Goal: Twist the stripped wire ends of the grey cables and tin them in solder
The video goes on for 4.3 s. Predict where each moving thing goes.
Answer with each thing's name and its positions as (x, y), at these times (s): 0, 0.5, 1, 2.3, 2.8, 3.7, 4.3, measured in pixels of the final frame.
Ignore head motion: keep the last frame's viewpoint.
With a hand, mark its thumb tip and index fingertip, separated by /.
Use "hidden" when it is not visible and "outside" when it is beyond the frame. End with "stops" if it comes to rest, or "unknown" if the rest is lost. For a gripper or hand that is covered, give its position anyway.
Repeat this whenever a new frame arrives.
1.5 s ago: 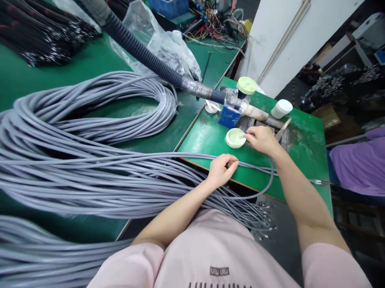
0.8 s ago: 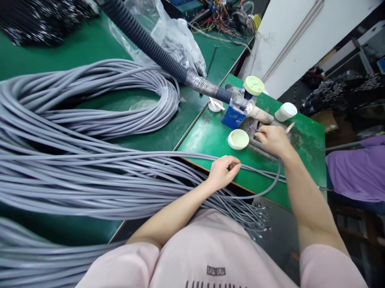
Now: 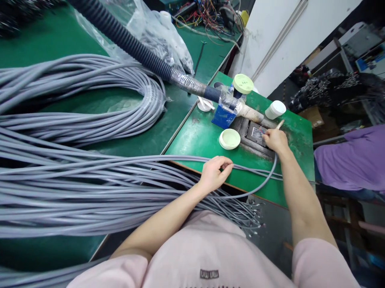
grey cable with stripped wire ends: (274, 167) (274, 166) (273, 181) (251, 199) (253, 221) (249, 224) (246, 216)
left hand: (232, 165)/(232, 166) (232, 165)/(232, 166) (234, 166)/(234, 167) (251, 184)/(253, 181) (257, 205)/(256, 203) (254, 211)/(253, 212) (250, 206)/(250, 205)
right hand: (264, 135)/(266, 136) (264, 135)/(265, 136) (263, 149)/(264, 155) (254, 186)/(251, 178) (256, 188)/(257, 187) (254, 197)/(251, 196) (261, 189)/(260, 189)

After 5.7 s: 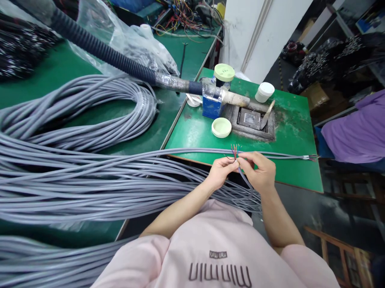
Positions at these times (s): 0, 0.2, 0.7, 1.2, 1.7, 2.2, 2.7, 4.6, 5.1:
grey cable with stripped wire ends: (244, 176) (245, 177) (244, 180) (242, 176) (269, 134) (250, 105) (245, 104) (282, 100) (250, 181)
left hand: (239, 164)/(239, 162) (241, 165)/(240, 164) (240, 165)/(241, 164) (235, 159)/(238, 159) (239, 161)/(242, 156) (254, 205)/(262, 199) (248, 185)/(253, 180) (248, 201)/(258, 197) (240, 163)/(247, 161)
right hand: (240, 160)/(237, 158) (237, 155)/(236, 155) (243, 151)/(245, 154) (246, 161)/(242, 155) (256, 133)/(249, 128) (232, 105)/(228, 109) (226, 107)/(224, 111) (270, 103)/(264, 103) (247, 182)/(245, 175)

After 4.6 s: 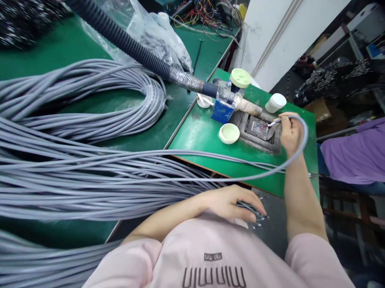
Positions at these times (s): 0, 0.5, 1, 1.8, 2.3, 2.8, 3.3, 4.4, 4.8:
grey cable with stripped wire ends: (298, 118) (257, 197) (257, 198) (253, 197) (252, 198) (254, 203) (258, 202) (279, 223) hidden
grey cable with stripped wire ends: (282, 170) (282, 170) (282, 170) (282, 170) (282, 170) (282, 170) (282, 170) (282, 170) (296, 175)
left hand: (255, 220)/(264, 217) (249, 178)/(255, 175) (255, 185)/(253, 190) (256, 185)/(248, 194) (255, 190)/(250, 199) (259, 195)/(254, 205) (260, 192)/(256, 203) (249, 169)/(250, 162) (253, 168)/(250, 164)
right hand: (285, 118)/(278, 117) (252, 198)/(254, 192) (257, 188)/(250, 187) (252, 197)/(246, 198) (250, 200)/(247, 204) (254, 208)/(247, 205) (255, 205)/(250, 203) (283, 221)/(282, 227) (275, 195)/(267, 184)

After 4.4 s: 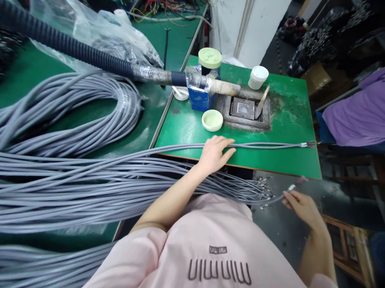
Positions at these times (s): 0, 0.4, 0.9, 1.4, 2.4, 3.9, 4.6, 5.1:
grey cable with stripped wire ends: (285, 146) (286, 146) (243, 165) (242, 166) (236, 168) (230, 156) (234, 143) (253, 153)
left hand: (235, 150)/(236, 143) (238, 148)/(236, 145) (238, 158)/(242, 154) (231, 161)/(234, 154) (222, 152)/(220, 151) (228, 153)/(228, 153) (221, 145)/(221, 147) (225, 150)/(225, 151)
right hand: (284, 195)/(283, 201) (265, 170)/(257, 161) (250, 175)/(242, 175) (238, 171)/(234, 170) (234, 173)/(229, 173) (224, 156)/(218, 149) (225, 145)/(226, 151) (215, 114)/(221, 120)

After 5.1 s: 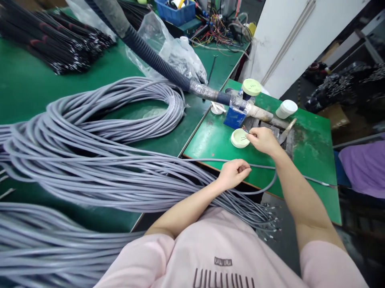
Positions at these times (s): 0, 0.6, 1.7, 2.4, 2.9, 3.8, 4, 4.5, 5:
grey cable with stripped wire ends: (274, 179) (275, 174) (291, 165) (261, 164) (255, 179) (264, 197) (261, 197) (261, 197) (256, 197)
left hand: (251, 170)/(249, 171) (250, 170)/(249, 170) (250, 169)/(249, 171) (255, 165)/(252, 163) (252, 159)/(252, 163) (269, 185)/(268, 185) (268, 190)/(267, 189) (269, 188)/(267, 188) (266, 188)/(265, 188)
right hand: (248, 135)/(251, 142) (251, 132)/(253, 136) (279, 133)/(280, 138) (255, 161)/(259, 172) (255, 180)/(250, 178) (263, 167)/(262, 170) (280, 162)/(279, 167) (268, 168)/(264, 174) (290, 165)/(283, 165)

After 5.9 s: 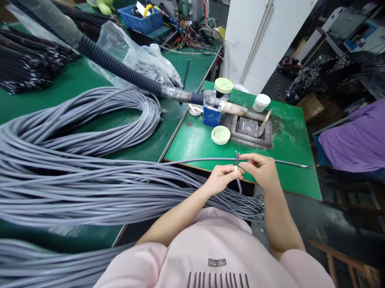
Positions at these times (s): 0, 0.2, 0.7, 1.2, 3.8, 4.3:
grey cable with stripped wire ends: (239, 185) (239, 184) (232, 179) (240, 171) (267, 119) (270, 127)
left hand: (242, 174)/(243, 178) (242, 174)/(243, 178) (227, 162)/(234, 164) (227, 158)/(234, 162) (228, 160)/(231, 157) (229, 160)/(232, 159)
right hand: (241, 162)/(240, 159) (238, 159)/(236, 160) (243, 167)/(239, 161) (235, 167)/(229, 162) (261, 110)/(257, 112) (260, 127)/(255, 123)

